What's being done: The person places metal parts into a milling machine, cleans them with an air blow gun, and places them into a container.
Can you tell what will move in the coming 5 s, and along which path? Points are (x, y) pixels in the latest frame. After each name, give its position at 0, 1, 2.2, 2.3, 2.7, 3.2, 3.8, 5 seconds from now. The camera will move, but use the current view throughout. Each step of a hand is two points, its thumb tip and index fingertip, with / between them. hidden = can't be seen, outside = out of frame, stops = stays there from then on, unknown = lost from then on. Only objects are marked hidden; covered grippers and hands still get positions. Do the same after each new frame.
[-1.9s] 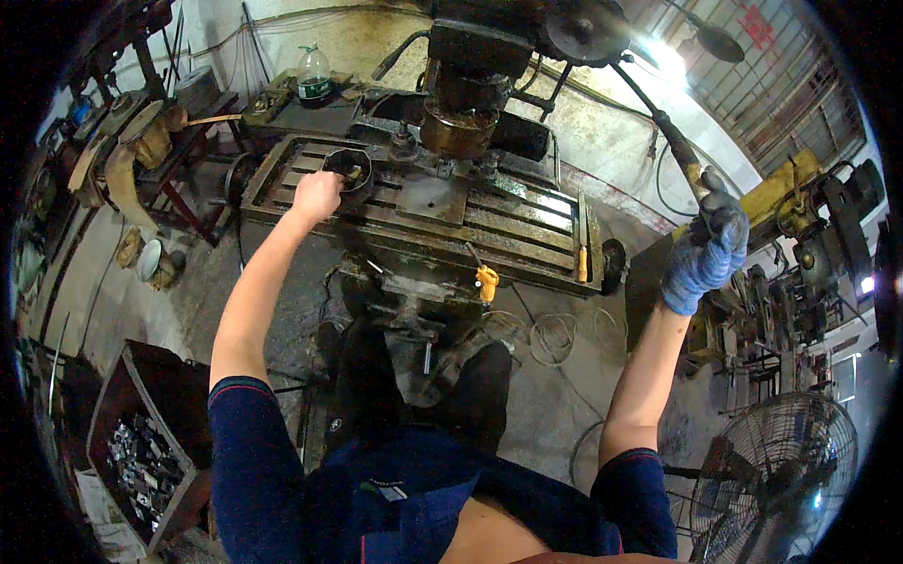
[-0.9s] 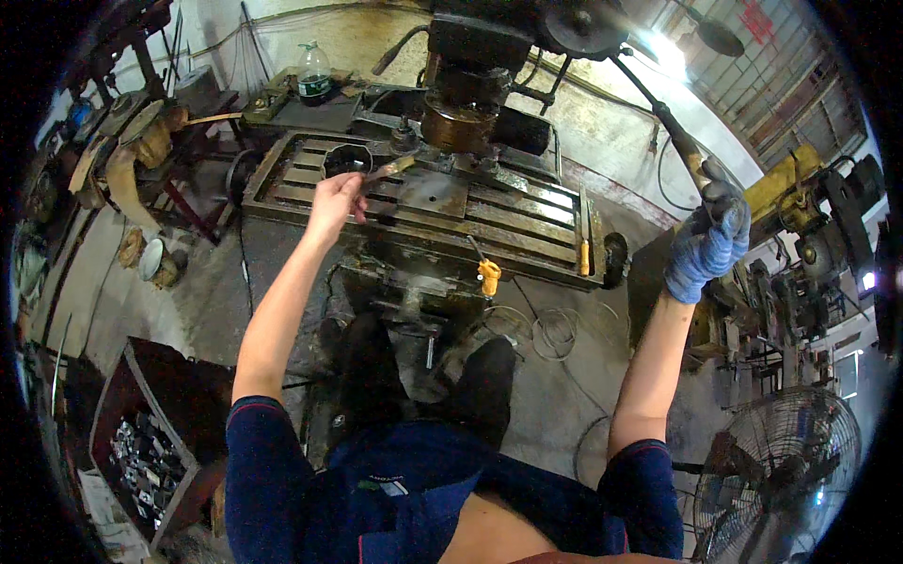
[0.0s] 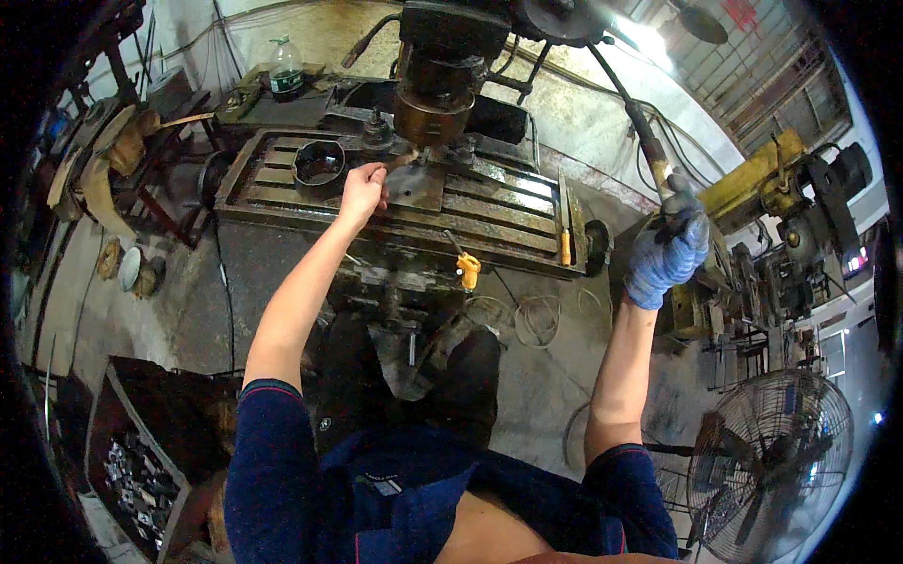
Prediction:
wooden-handled brush: (399, 161) (318, 163) stops
yellow air blow gun: (468, 268) (468, 268) (468, 268) (468, 268) (468, 268) (490, 257) (570, 220) (455, 354)
long machine feed lever: (648, 140) (634, 145) (716, 85) (726, 66) (736, 55) stops
left hand: (382, 168)/(387, 165) (312, 193)/(299, 171) (126, 438)/(115, 420) (134, 438)/(120, 417) (171, 454)/(160, 432) (179, 461)/(169, 436) (162, 437)/(167, 433) (355, 304)/(368, 294)
right hand: (700, 219)/(674, 205) (673, 226)/(650, 212) (773, 181)/(775, 132) (784, 181)/(787, 128) (482, 289)/(481, 287) (470, 272)/(480, 266) (542, 243)/(568, 227) (465, 379)/(470, 362)

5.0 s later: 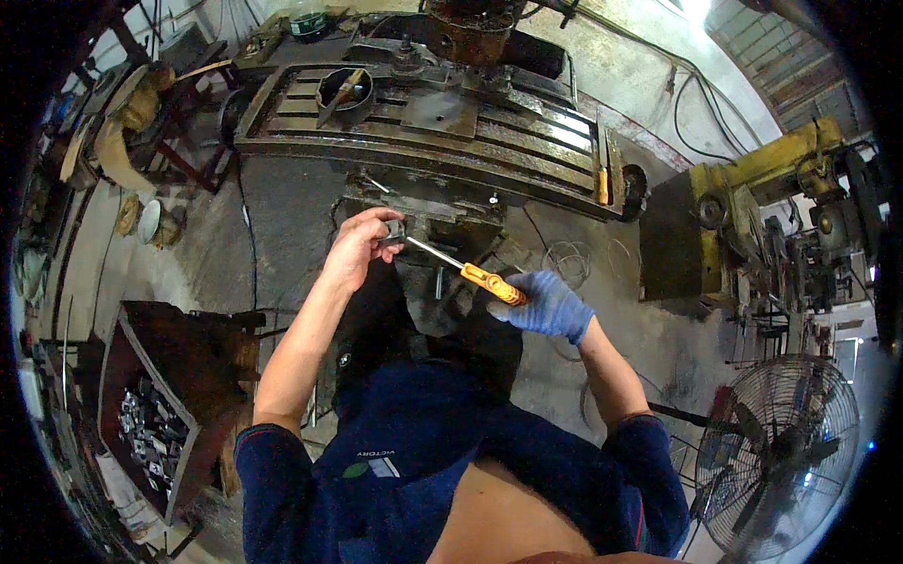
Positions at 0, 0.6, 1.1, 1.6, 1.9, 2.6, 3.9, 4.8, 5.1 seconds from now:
yellow air blow gun: (488, 281) (530, 183) (504, 201) stops
long machine feed lever: hidden hidden hidden hidden hidden hidden (700, 79) (677, 83) (685, 81)
small metal block: (394, 233) (383, 211) (397, 164) (442, 100) (452, 86) (452, 83) hidden hidden hidden
left hand: (383, 227)/(397, 218) (381, 200)/(382, 203) (400, 168)/(393, 165) (441, 108)/(442, 98) (451, 97)/(452, 90) (454, 89)/(435, 80) (416, 104)/(412, 91) (135, 360)/(124, 345) (155, 383)/(140, 365)
right hand: (495, 311)/(501, 294) (514, 220)/(517, 215) (504, 214)/(514, 211) (585, 279)/(579, 282) (600, 295)/(592, 294) unknown

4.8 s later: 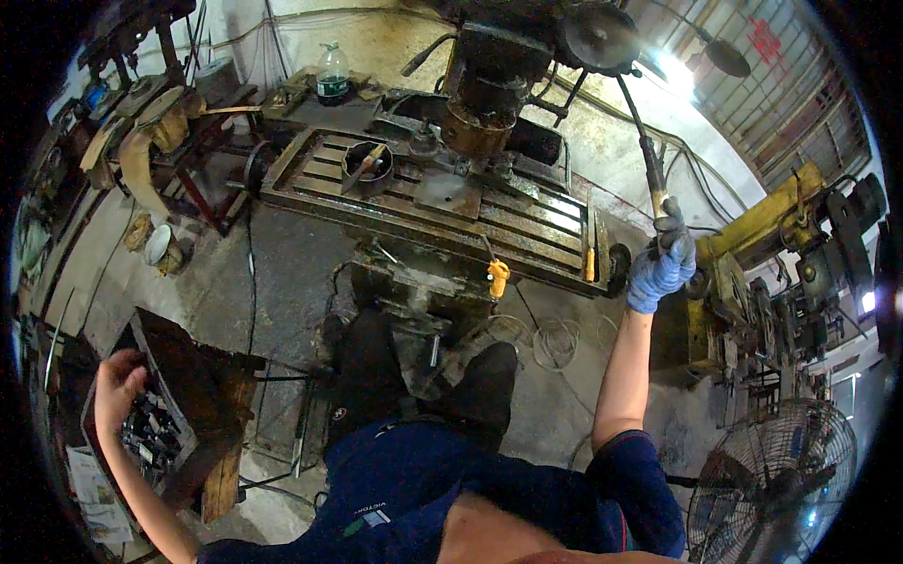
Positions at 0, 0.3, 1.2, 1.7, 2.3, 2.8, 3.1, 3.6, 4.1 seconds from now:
yellow air blow gun: (498, 275) (498, 275) (498, 275) (498, 275) (498, 275) (498, 275) (501, 273) (535, 240) (485, 202)
long machine feed lever: (652, 165) (660, 162) (688, 153) (726, 136) (735, 91) stops
small metal block: hidden hidden hidden hidden (102, 376) (339, 301) (355, 292) (325, 315) (322, 331)
left hand: (138, 369)/(129, 352) (153, 397)/(140, 376) (193, 414)/(188, 400) (204, 406)/(198, 396) (100, 389)/(101, 374) (321, 301)/(336, 284) (360, 298)/(352, 276) (321, 295)/(325, 305) (315, 316)/(320, 322)
right hand: (683, 237)/(663, 222) (698, 231)/(675, 222) (731, 206)/(717, 184) (757, 162)/(756, 149) (773, 214)/(778, 192) (516, 301)/(512, 298) (489, 287)/(490, 287) (511, 263)/(527, 251) (486, 224)/(505, 230)

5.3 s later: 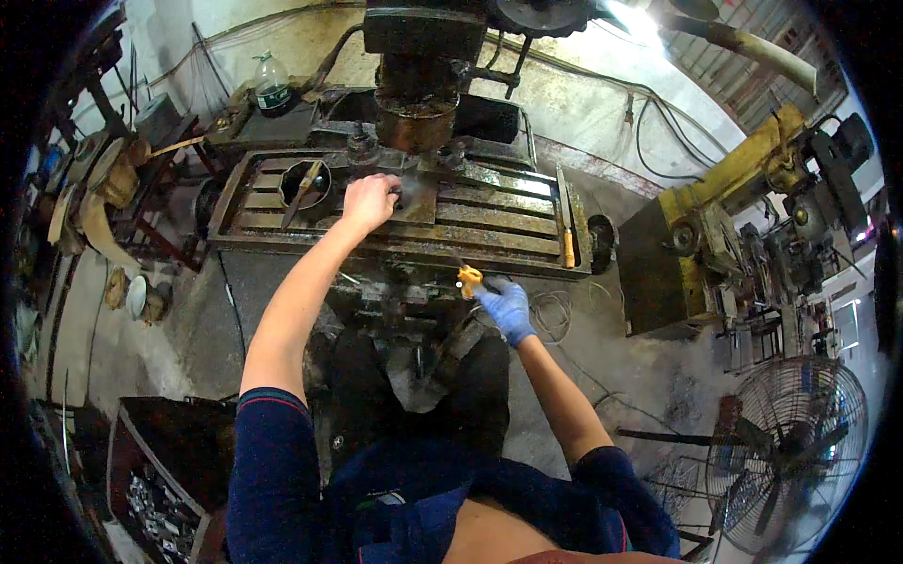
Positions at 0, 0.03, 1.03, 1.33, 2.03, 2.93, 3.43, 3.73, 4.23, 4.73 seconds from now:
wooden-handled brush: (302, 190) (302, 190) (302, 190) (302, 190) (302, 190) (309, 194) (303, 197) (300, 199) (367, 170) (394, 170)
long machine feed lever: (741, 42) (741, 42) (722, 34) (690, 108) (670, 145) (664, 147) (635, 100) (623, 95) (656, 121) (653, 127)
small metal block: (397, 192) (396, 189) (389, 157) (385, 160) hidden hidden hidden hidden hidden hidden
left hand: (392, 195)/(394, 184) (395, 193)/(396, 182) (397, 165)/(381, 150) (395, 163)/(374, 158) (379, 187)/(377, 168) (295, 218)/(292, 196) (280, 198)/(280, 191) (281, 224)/(280, 210) (361, 175)/(366, 173) (386, 174)/(388, 173)
right hand: (474, 289)/(482, 286) (478, 294)/(486, 291) (760, 6)/outside (704, 137)/(700, 132) (704, 206)/(694, 193) (689, 185)/(677, 172) (676, 162)/(676, 160) (673, 145)/(671, 142) (727, 209)/(701, 189) (717, 219)/(689, 204)

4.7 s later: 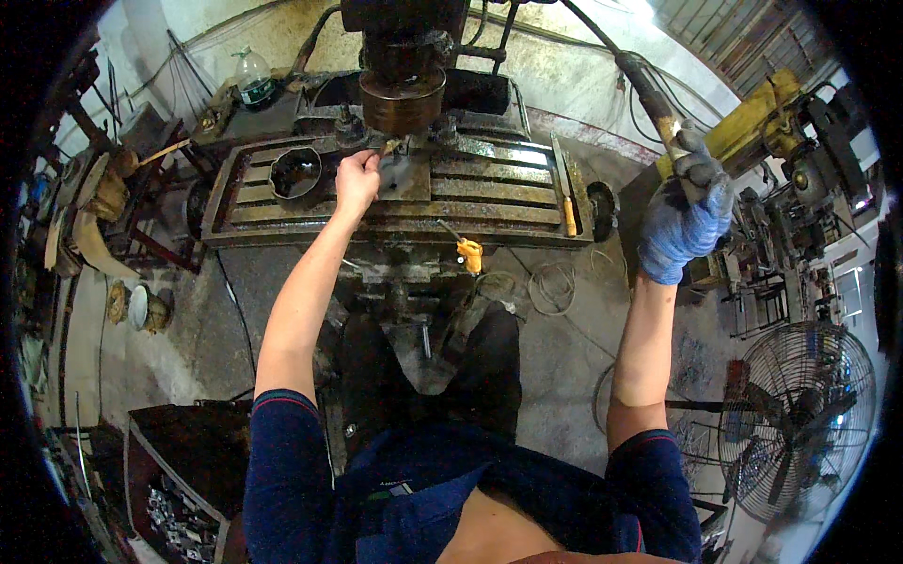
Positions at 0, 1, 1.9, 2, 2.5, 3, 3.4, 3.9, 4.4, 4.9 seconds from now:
wooden-handled brush: (384, 151) (304, 168) (301, 177) stops
yellow air blow gun: (470, 252) (470, 252) (470, 252) (470, 252) (470, 252) (470, 252) (464, 246) (524, 221) (445, 200) (424, 274)
long machine feed lever: (648, 92) (631, 112) (684, 97) (688, 90) (734, 7) outside stops
small metal block: hidden hidden hidden hidden hidden hidden hidden (238, 401) (273, 332) (282, 330)
left hand: (376, 156)/(378, 155) (309, 192)/(298, 179) (139, 462)/(127, 443) (154, 473)/(143, 457) (199, 481)/(189, 464) (205, 480)/(198, 472) (172, 486)/(163, 479) (245, 415)/(229, 381) (257, 330)/(268, 316) (262, 329)/(280, 322)
right hand: (721, 183)/(691, 169) (684, 198)/(657, 187) (732, 173)/(735, 135) (732, 171)/(738, 134) (780, 128)/(770, 62) (486, 261)/(486, 263) (456, 262)/(458, 257) (514, 242)/(521, 231) (451, 220)/(479, 216) (439, 298)/(466, 290)

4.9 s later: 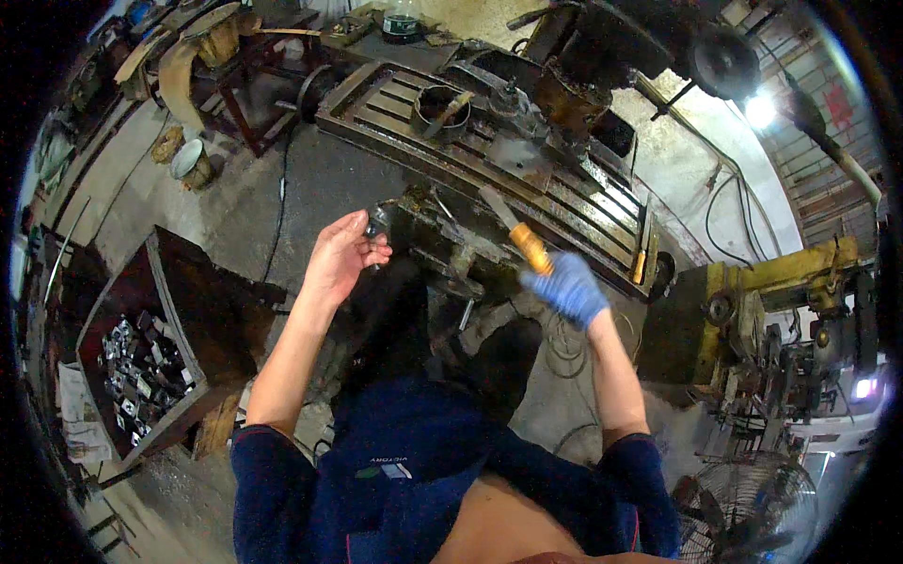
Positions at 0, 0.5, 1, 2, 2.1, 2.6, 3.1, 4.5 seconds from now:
yellow air blow gun: (528, 245) (484, 316) (515, 306) (549, 254) stops
long machine feed lever: (828, 147) (828, 147) (828, 147) (828, 147) (828, 147) (828, 147) (828, 147) (764, 196)
small metal block: (377, 226) (392, 240) (407, 242) (516, 146) (524, 145) (533, 138) (529, 132) hidden
left hand: (361, 214)/(376, 219) (389, 220)/(391, 241) (411, 239)/(410, 242) (513, 152)/(511, 142) (521, 152)/(520, 138) (531, 147)/(533, 134) (526, 138)/(515, 122) (460, 167)/(461, 155)
right hand: (525, 273)/(543, 280) (480, 340)/(497, 333) (514, 333)/(525, 326) (577, 335)/(577, 334) (581, 347)/(580, 346) (595, 359)/(590, 361) (784, 257)/(792, 244) (793, 288)/(774, 265)

